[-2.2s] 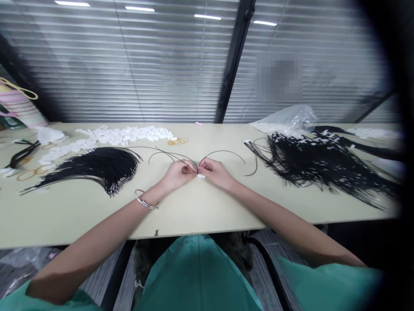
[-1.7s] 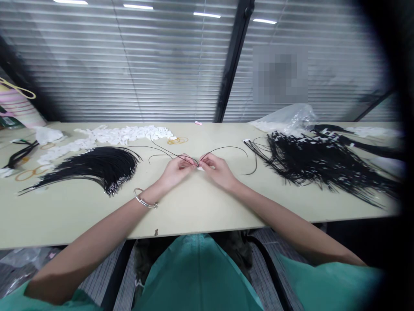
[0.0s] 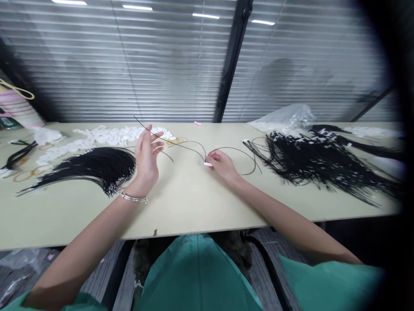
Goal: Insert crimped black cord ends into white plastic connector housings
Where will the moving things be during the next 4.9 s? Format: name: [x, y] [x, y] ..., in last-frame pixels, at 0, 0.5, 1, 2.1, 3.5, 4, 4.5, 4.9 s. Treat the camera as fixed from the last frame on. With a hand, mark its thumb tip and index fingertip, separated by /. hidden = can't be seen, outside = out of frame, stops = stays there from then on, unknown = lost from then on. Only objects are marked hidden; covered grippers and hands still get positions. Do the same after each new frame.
white connector housing with black cords: [208, 164] [203, 166] [199, 172] [200, 177] [199, 175] [199, 176] [200, 178] [201, 181]
left hand: [147, 132]/[152, 128] [186, 155]/[188, 152] [197, 173]/[196, 171] stops
right hand: [209, 157]/[209, 160] [204, 159]/[203, 159] [199, 165]/[196, 166] [218, 146]/[215, 148] unknown

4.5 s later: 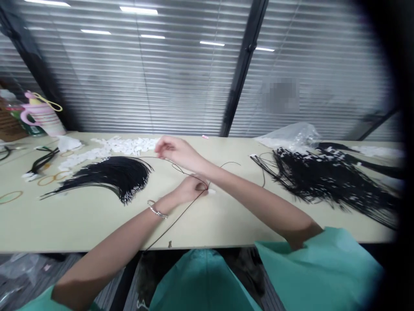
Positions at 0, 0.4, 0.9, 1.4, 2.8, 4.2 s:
black cord with crimped end: [158, 158] [158, 158] [158, 158] [173, 157] [249, 189] [249, 199]
right hand: [165, 156]/[158, 154] [183, 173]/[189, 171] [195, 165]/[196, 166] [199, 165]/[199, 165] [209, 182]/[211, 182] [208, 184]/[210, 186]

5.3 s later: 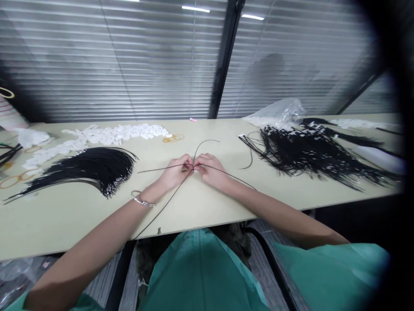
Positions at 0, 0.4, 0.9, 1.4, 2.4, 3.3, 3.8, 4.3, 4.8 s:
black cord with crimped end: [230, 175] [229, 174] [230, 169] [231, 165] [230, 170] [232, 169] stops
left hand: [194, 170]/[192, 167] [193, 170]/[193, 167] [192, 172]/[191, 167] [194, 171]/[192, 167] [193, 159]/[189, 155] [197, 162]/[195, 159] stops
right hand: [197, 166]/[194, 168] [197, 167]/[195, 169] [197, 165]/[195, 167] [198, 165]/[195, 167] [197, 159]/[196, 157] [198, 159]/[197, 158] [199, 158]/[198, 157] [198, 158]/[198, 157] [203, 152]/[203, 152]

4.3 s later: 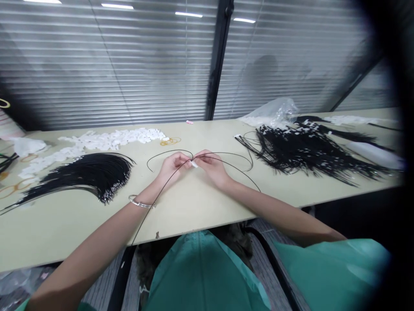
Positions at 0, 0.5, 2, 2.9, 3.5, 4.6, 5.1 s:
white connector housing with black cords: [194, 164] [194, 164] [205, 209] [217, 219] [216, 210] [209, 193] [207, 189]
black cord with crimped end: [232, 166] [230, 169] [279, 210] [274, 226] [287, 222] [258, 241] [250, 235]
left hand: [193, 165]/[190, 161] [193, 165]/[190, 162] [198, 213]/[206, 212] [201, 216]/[214, 215] [200, 209]/[213, 204] [200, 195]/[211, 187] [198, 192]/[210, 184]
right hand: [195, 160]/[195, 159] [199, 154]/[199, 154] [225, 218]/[244, 212] [221, 222]/[247, 216] [229, 205]/[237, 201] [227, 210]/[214, 194] [223, 205]/[213, 190]

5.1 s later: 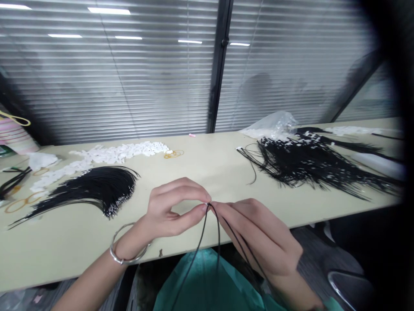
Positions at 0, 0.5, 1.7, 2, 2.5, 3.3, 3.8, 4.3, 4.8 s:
white connector housing with black cords: [210, 206] [187, 170] [181, 160] [170, 156] [177, 231] [203, 227] [213, 224] [216, 226] [215, 222]
black cord with crimped end: [254, 255] [301, 193] [200, 199] [206, 201] [222, 193] [263, 174] [264, 197] [276, 241] [271, 256]
left hand: [201, 208]/[213, 200] [184, 175]/[181, 170] [178, 164]/[180, 162] [168, 159]/[169, 157] [176, 224]/[183, 224] [198, 225]/[206, 205] [205, 222]/[211, 213] [204, 224]/[211, 215] [207, 223]/[210, 210]
right hand: [227, 222]/[215, 207] [231, 180]/[226, 165] [217, 228]/[209, 241] [235, 238]/[233, 255] [225, 211]/[217, 204] [265, 173]/[265, 171] [222, 218]/[220, 215] [223, 221]/[215, 219] [231, 219]/[216, 218]

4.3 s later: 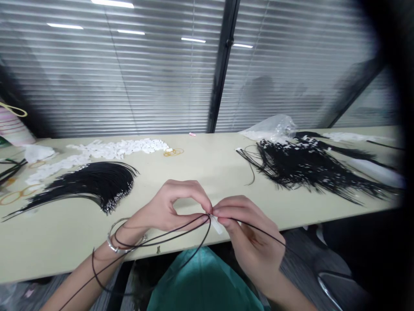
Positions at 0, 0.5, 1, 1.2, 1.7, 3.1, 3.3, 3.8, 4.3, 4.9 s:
white connector housing with black cords: [216, 224] [215, 220] [213, 230] [207, 233] [207, 233] [208, 224] [208, 222] [209, 220] [212, 233] [211, 226]
black cord with crimped end: [275, 239] [270, 254] [270, 252] [270, 256] [266, 258] [271, 245] [271, 244] [272, 231] [249, 237] [245, 229]
left hand: [204, 221]/[211, 213] [207, 221]/[211, 208] [204, 222]/[203, 210] [202, 223]/[201, 209] [200, 222]/[193, 208] [202, 213]/[185, 202] [202, 213]/[184, 201] [201, 213]/[186, 202] [205, 226]/[191, 210] [206, 222]/[197, 208]
right hand: [223, 219]/[215, 217] [231, 217]/[217, 216] [235, 221]/[216, 221] [234, 224]/[211, 223] [234, 225]/[212, 213] [220, 214]/[216, 221] [219, 212]/[213, 218] [216, 211]/[212, 214] [218, 217]/[211, 214] [235, 193]/[235, 196]

